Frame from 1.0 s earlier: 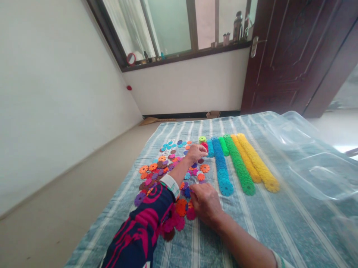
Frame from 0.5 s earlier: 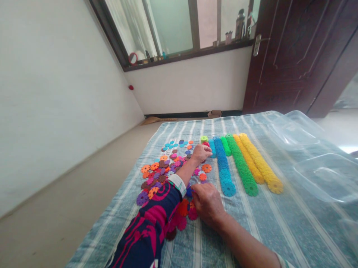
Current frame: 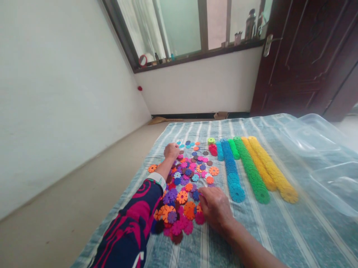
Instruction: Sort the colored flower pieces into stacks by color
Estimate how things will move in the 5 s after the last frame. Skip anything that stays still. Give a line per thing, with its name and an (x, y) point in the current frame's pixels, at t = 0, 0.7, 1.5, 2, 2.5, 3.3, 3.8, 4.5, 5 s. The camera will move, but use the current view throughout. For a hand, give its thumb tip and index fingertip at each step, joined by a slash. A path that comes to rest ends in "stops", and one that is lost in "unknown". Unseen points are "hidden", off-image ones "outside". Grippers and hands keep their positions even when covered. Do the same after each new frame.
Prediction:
light blue flower piece: hidden hidden (169, 153) (169, 154) (180, 153) (205, 152) (221, 156) stops
left hand: (178, 150)/(180, 149) (171, 150)/(171, 151) (164, 152)/(165, 154) (169, 154)/(168, 155) unknown

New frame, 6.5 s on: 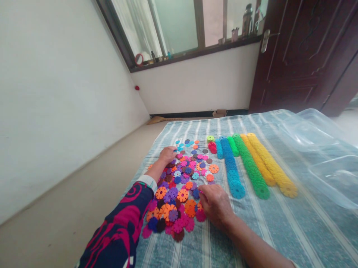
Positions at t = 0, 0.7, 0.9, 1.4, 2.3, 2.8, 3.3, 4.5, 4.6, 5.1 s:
light blue flower piece: (176, 150) (204, 151) (218, 155) (222, 155) (221, 156) (221, 156) (221, 156) hidden hidden hidden
light blue flower piece: hidden (179, 147) (179, 147) (179, 147) hidden hidden (177, 148) (220, 155) stops
left hand: (174, 153)/(178, 150) (201, 153)/(204, 154) (214, 158)/(216, 157) (219, 155)/(222, 155) (189, 151)/(192, 151) (179, 153)/(179, 151) (177, 148)/(177, 149) (216, 155)/(217, 157) (216, 155)/(217, 157) (198, 150)/(199, 152)

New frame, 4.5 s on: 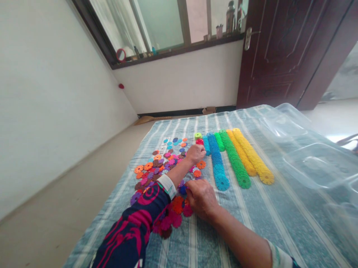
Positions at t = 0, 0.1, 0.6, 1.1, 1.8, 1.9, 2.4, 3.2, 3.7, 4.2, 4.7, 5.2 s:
light blue flower piece: (169, 147) (169, 147) (169, 147) (172, 146) (175, 144) (186, 147) (207, 152) (207, 154) stops
light blue flower piece: (166, 141) (166, 141) (166, 141) (166, 141) (166, 141) (166, 141) (166, 141) (166, 141) (166, 144) (166, 146) (167, 149) (187, 149)
left hand: (204, 152)/(205, 154) (204, 153)/(204, 154) (186, 148)/(187, 150) (169, 148)/(169, 150) (175, 147)/(176, 146) (184, 149)/(186, 148) (204, 151)/(207, 151) (197, 151)/(200, 151) (165, 147)/(166, 143) (165, 146)/(169, 141) (166, 152)/(167, 152) (186, 150)/(188, 151)

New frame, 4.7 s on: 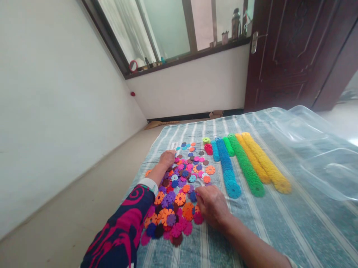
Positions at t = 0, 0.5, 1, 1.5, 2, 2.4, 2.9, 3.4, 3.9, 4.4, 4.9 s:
light blue flower piece: (176, 153) (197, 153) (216, 157) (217, 158) (217, 158) (217, 159) (217, 159) (217, 159) hidden hidden hidden
light blue flower piece: (178, 148) (178, 148) (178, 148) (178, 148) (178, 148) (179, 149) (180, 149) (181, 150) (214, 157) (217, 158) (217, 159)
left hand: (176, 156)/(177, 156) (195, 154)/(197, 155) (214, 157)/(216, 157) (215, 157)/(216, 155) (213, 158)/(214, 158) (185, 151)/(188, 150) (178, 152)/(180, 148) (180, 151)/(182, 152) (213, 159)/(215, 160) (215, 157)/(217, 157) (215, 160)/(215, 158)

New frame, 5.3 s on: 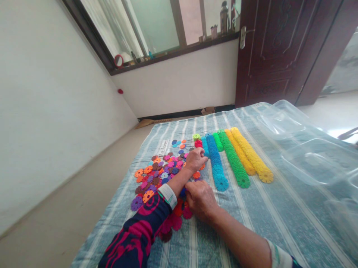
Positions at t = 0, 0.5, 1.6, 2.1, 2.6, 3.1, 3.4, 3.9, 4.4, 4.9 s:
light blue flower piece: (175, 145) (175, 145) hidden (174, 148) (174, 148) (194, 154) (204, 156) (205, 157) stops
left hand: (206, 159)/(205, 155) (205, 159)/(205, 155) (174, 148)/(176, 144) (174, 150)/(176, 150) (174, 149)/(175, 150) (192, 155)/(194, 157) (202, 156)/(204, 159) (204, 156)/(204, 158) (204, 157)/(204, 159) (175, 147)/(177, 144)

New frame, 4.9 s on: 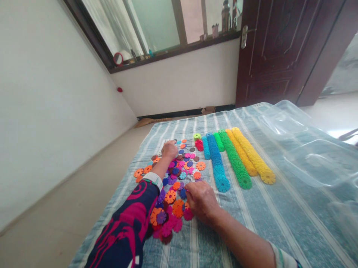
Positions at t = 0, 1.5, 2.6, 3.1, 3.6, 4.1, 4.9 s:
light blue flower piece: hidden (189, 151) (207, 159) stops
left hand: (175, 147)/(177, 143) (188, 153)/(190, 153) (207, 159)/(206, 157) (206, 160)/(205, 158) (208, 160)/(208, 153) stops

